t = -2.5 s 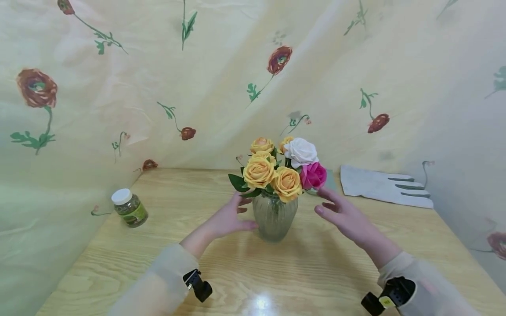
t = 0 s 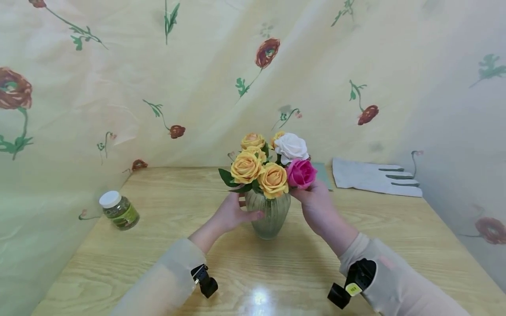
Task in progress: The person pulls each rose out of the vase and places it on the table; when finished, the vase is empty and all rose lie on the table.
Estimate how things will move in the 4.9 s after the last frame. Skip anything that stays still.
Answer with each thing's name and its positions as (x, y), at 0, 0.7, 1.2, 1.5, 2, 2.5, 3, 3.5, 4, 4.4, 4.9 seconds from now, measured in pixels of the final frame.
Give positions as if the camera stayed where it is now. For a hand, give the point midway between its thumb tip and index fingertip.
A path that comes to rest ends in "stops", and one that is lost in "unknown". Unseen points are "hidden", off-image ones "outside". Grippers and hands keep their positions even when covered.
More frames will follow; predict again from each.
pink rose: (301, 174) (316, 160) (340, 145) (357, 141) (396, 135) (440, 126) (398, 133) (361, 161) (328, 181) (316, 188) (303, 194)
right hand: (295, 178) (308, 170) (323, 159) (336, 154) (373, 147) (412, 140) (390, 153) (362, 177) (338, 196) (330, 201) (317, 207)

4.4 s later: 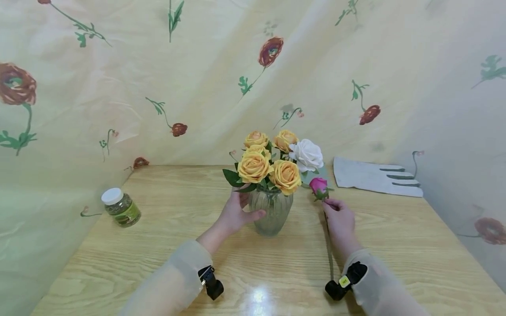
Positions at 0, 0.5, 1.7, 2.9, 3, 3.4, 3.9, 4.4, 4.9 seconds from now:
pink rose: (319, 187) (305, 193) stops
white rose: (306, 155) (306, 155) (306, 155) (311, 154) (313, 152) (330, 145) (360, 137) (380, 134) (405, 148)
right hand: (332, 200) (319, 206) (313, 183) (309, 162) (309, 161) (322, 154) (343, 149) (359, 147) (382, 153)

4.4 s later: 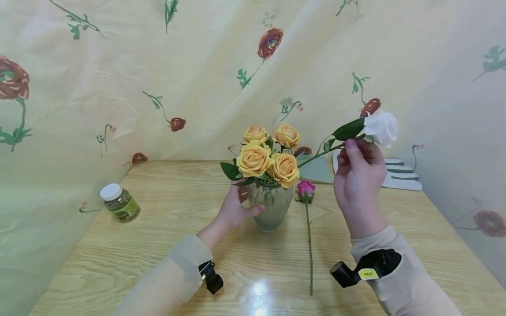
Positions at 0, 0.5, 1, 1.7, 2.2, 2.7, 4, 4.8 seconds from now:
white rose: (381, 128) (406, 142) (415, 153) (409, 162) (374, 171) (346, 181) (329, 190) hidden
right hand: (360, 141) (382, 148) (395, 156) (397, 166) (371, 180) (347, 193) (340, 196) (317, 182)

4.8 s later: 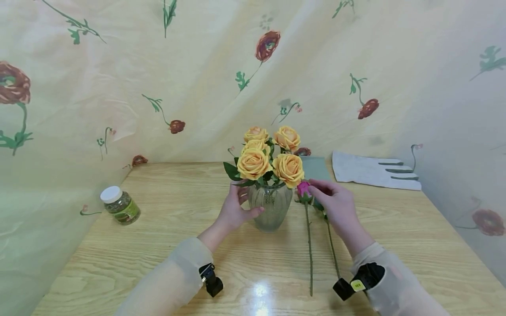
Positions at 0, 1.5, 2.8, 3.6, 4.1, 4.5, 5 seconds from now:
yellow rose: (289, 169) (299, 159) (375, 130) (412, 146) (433, 162) (445, 171) (431, 179)
right hand: (316, 183) (298, 164) (356, 144) (391, 154) (412, 165) (424, 170) (419, 181)

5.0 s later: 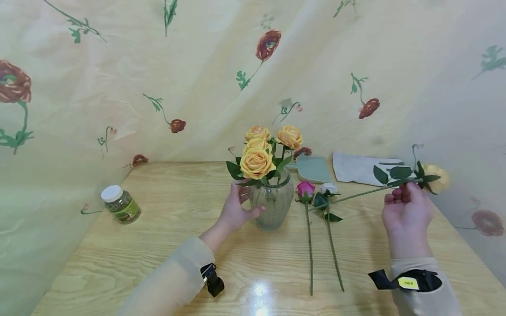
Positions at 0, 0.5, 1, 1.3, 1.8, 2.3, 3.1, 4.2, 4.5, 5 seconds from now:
yellow rose: (433, 179) (410, 181) (384, 176) (370, 180) (353, 185) (350, 189) stops
right hand: (420, 181) (401, 185) (384, 187) (374, 191) (358, 196) (357, 199) (358, 188) (308, 157) (302, 154) (294, 154)

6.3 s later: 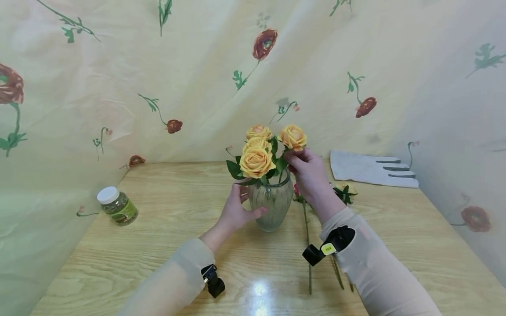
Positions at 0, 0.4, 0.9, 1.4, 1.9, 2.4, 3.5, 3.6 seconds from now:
yellow rose: (293, 138) (308, 134) (326, 130) (345, 131) (365, 133) (384, 141) (423, 152) (429, 154)
right hand: (296, 154) (307, 150) (322, 146) (335, 142) (350, 140) (370, 146) (408, 153) (412, 153)

